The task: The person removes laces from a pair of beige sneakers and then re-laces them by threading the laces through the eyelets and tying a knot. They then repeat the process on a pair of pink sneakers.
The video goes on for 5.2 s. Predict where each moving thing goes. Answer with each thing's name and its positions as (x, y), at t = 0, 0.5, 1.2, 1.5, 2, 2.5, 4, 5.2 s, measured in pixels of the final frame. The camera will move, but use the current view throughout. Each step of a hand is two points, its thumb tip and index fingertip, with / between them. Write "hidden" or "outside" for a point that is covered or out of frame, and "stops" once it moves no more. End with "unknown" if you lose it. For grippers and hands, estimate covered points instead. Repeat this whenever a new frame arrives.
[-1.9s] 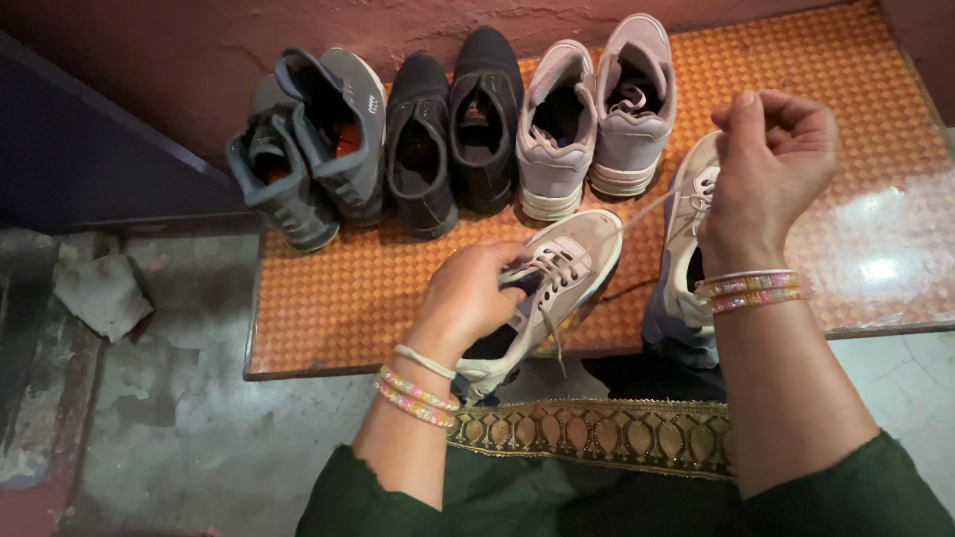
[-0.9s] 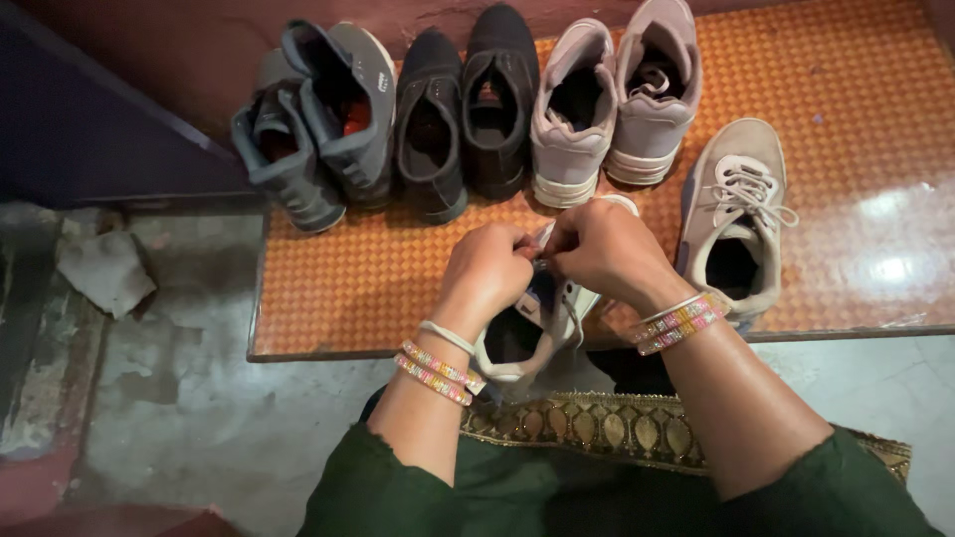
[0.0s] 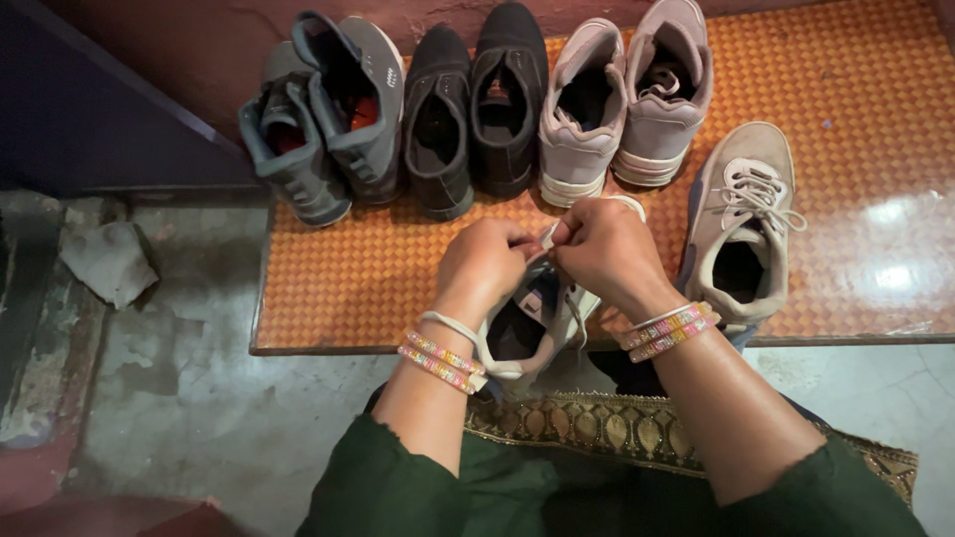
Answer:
beige sneaker: (543, 295) (542, 298) (557, 291) (553, 291) (550, 277) (542, 278) (532, 283) (537, 274)
beige shoelace: (549, 254) (551, 250) (585, 237) (586, 240) (573, 244) (568, 257) (557, 262) (553, 272)
left hand: (535, 249)/(527, 247) (521, 188)/(518, 186) (545, 282)/(548, 245) (524, 276)/(543, 249) (515, 262)/(529, 233) (551, 290)/(538, 267) (554, 295)/(545, 272) (554, 294)/(539, 278)
right hand: (555, 253)/(565, 246) (539, 219)/(542, 218) (727, 81)/(702, 81) (777, 70)/(751, 71) (700, 105)/(689, 104) (591, 214)/(576, 203) (558, 209)/(563, 207) (574, 281)/(586, 269)

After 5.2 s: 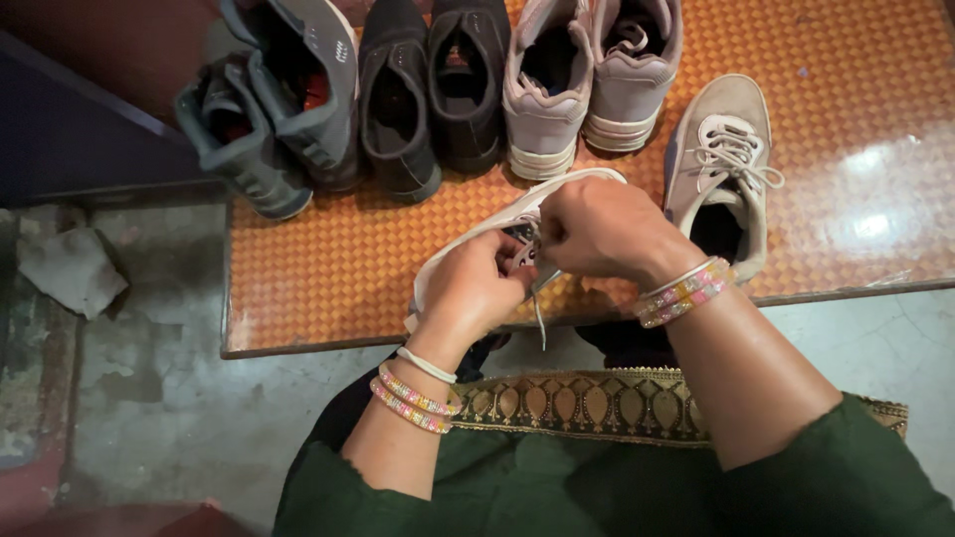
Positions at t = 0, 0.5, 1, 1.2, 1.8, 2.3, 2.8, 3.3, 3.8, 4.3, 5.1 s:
beige shoelace: (531, 251) (526, 255) (531, 246) (532, 251) (531, 240) (515, 239) (526, 235) (518, 239) (518, 242) (524, 219) (540, 240)
left hand: (533, 274)/(517, 258) (516, 249)/(519, 249) (518, 262)/(519, 251) (526, 262)/(521, 246) (483, 233)/(485, 237) (418, 189)/(432, 190) (484, 205)/(480, 205) (392, 163)/(386, 161) (357, 139)/(364, 125) (489, 177)/(465, 100) (492, 220)/(493, 206)
right hand: (553, 259)/(565, 245) (550, 258)/(555, 250) (550, 266)/(562, 251) (546, 260)/(548, 250) (573, 218)/(576, 182) (543, 232)/(539, 223) (558, 232)/(559, 207) (575, 246)/(556, 206) (582, 222)/(563, 201) (510, 159)/(499, 154) (550, 204)/(540, 201)

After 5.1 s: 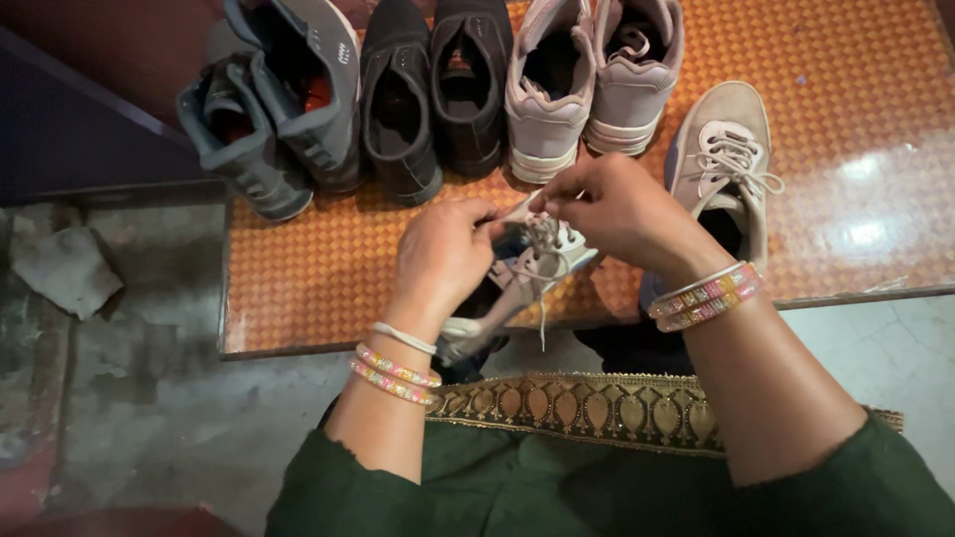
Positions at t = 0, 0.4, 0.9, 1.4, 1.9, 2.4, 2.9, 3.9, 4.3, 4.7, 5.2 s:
beige sneaker: (516, 276) (537, 274) (539, 275) (538, 275) (539, 270) (540, 268) (544, 265) (554, 267) (579, 257) (596, 259) (603, 256)
beige shoelace: (543, 246) (552, 252) (554, 255) (552, 255) (544, 234) (533, 237) (544, 236) (574, 237) (589, 227) (608, 229) (616, 224)
left hand: (495, 225)/(496, 212) (516, 231)/(511, 228) (520, 237)/(517, 226) (519, 229)/(517, 226) (445, 163)/(457, 169) (300, 151)/(313, 151) (395, 178)/(373, 163) (535, 266)/(550, 224) (568, 255)/(561, 226) (590, 261)/(583, 232) (585, 247)/(588, 228)
right hand: (552, 211)/(543, 207) (551, 238)/(551, 217) (537, 245)/(544, 218) (532, 242)/(540, 216) (587, 194)/(597, 188) (595, 233)/(595, 219) (605, 223)/(604, 200) (585, 274)/(592, 268) (623, 246)/(621, 259) (639, 259)/(645, 256) (643, 256)/(652, 265)

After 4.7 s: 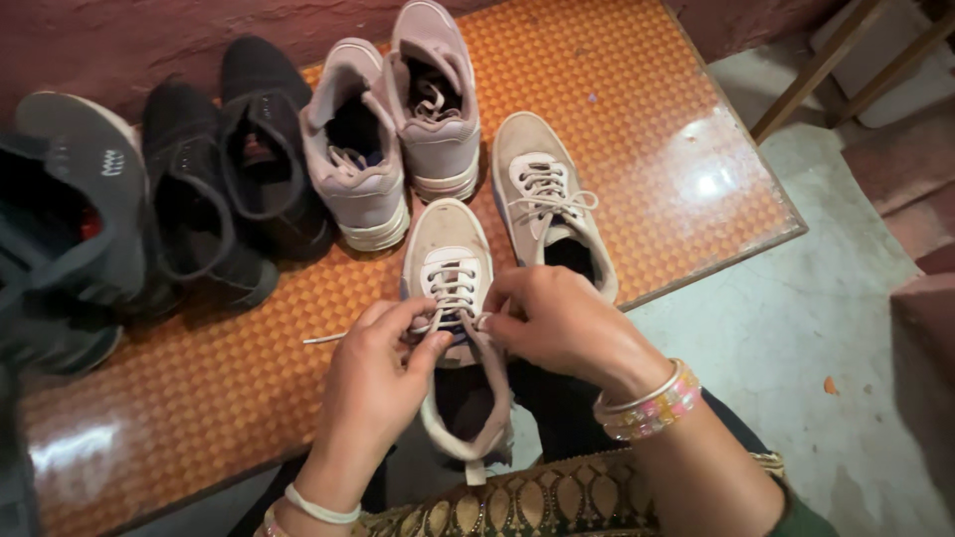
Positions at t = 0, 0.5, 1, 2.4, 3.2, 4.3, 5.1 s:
beige sneaker: (455, 325) (463, 318) (463, 321) (453, 326) (450, 327) (442, 336) (439, 336)
beige shoelace: (452, 301) (460, 292) (459, 293) (445, 298) (441, 297) (429, 305) (429, 305)
left hand: (446, 336)/(433, 305) (437, 322)/(437, 299) (401, 331)/(405, 323) (430, 358)/(430, 333) (436, 353)/(444, 324) (440, 362)/(415, 312) (418, 368)/(407, 318)
right hand: (490, 324)/(497, 315) (494, 319)/(507, 322) (520, 298)/(534, 295) (477, 321)/(483, 301) (474, 328)/(474, 312) (467, 356)/(471, 294) (444, 340)/(457, 324)

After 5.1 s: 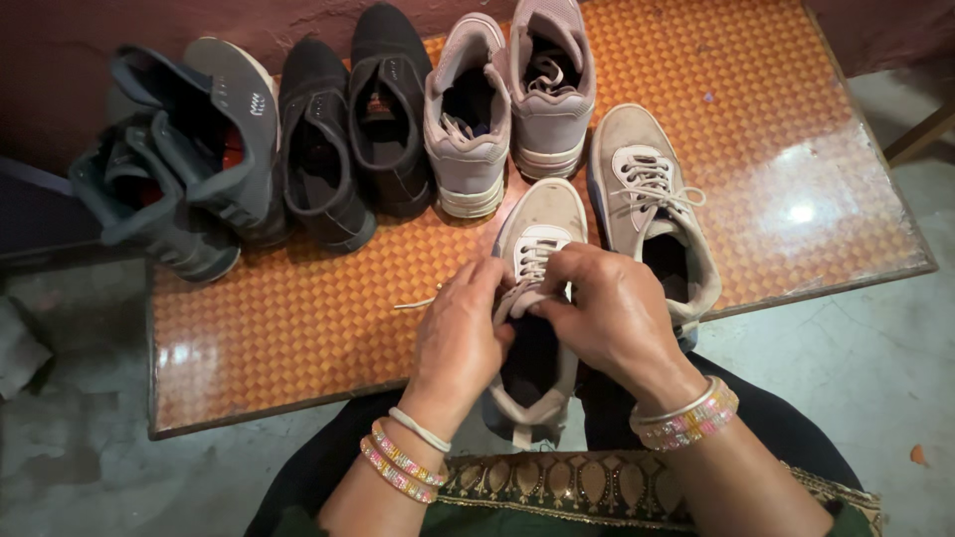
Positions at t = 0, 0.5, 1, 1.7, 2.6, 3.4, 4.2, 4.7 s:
left hand: (506, 330)/(504, 280) (526, 330)/(497, 288) (494, 300)/(499, 287) (464, 296)/(470, 292) (542, 293)/(545, 271) (525, 269)/(524, 268) (513, 279)/(516, 270) (497, 284)/(486, 279)
right hand: (538, 306)/(552, 293) (600, 262)/(576, 235) (574, 295)/(583, 291) (581, 296)/(597, 302) (516, 284)/(478, 255) (560, 255)/(561, 243) (539, 265)/(527, 263) (582, 278)/(599, 266)

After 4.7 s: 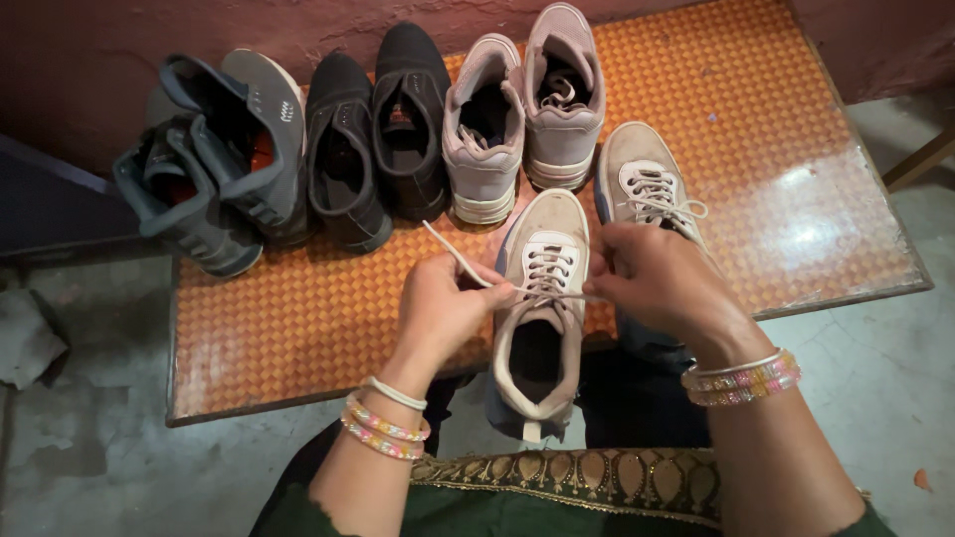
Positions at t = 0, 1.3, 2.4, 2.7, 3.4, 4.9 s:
left hand: (507, 290)/(497, 285) (516, 302)/(511, 294) (542, 298)/(547, 273) (527, 268)/(526, 263) (535, 288)/(527, 279) (525, 284)/(509, 283)
right hand: (590, 287)/(607, 276) (561, 299)/(571, 289) (536, 297)/(503, 293) (536, 266)/(514, 252) (558, 276)/(552, 276) (562, 291)/(572, 289)

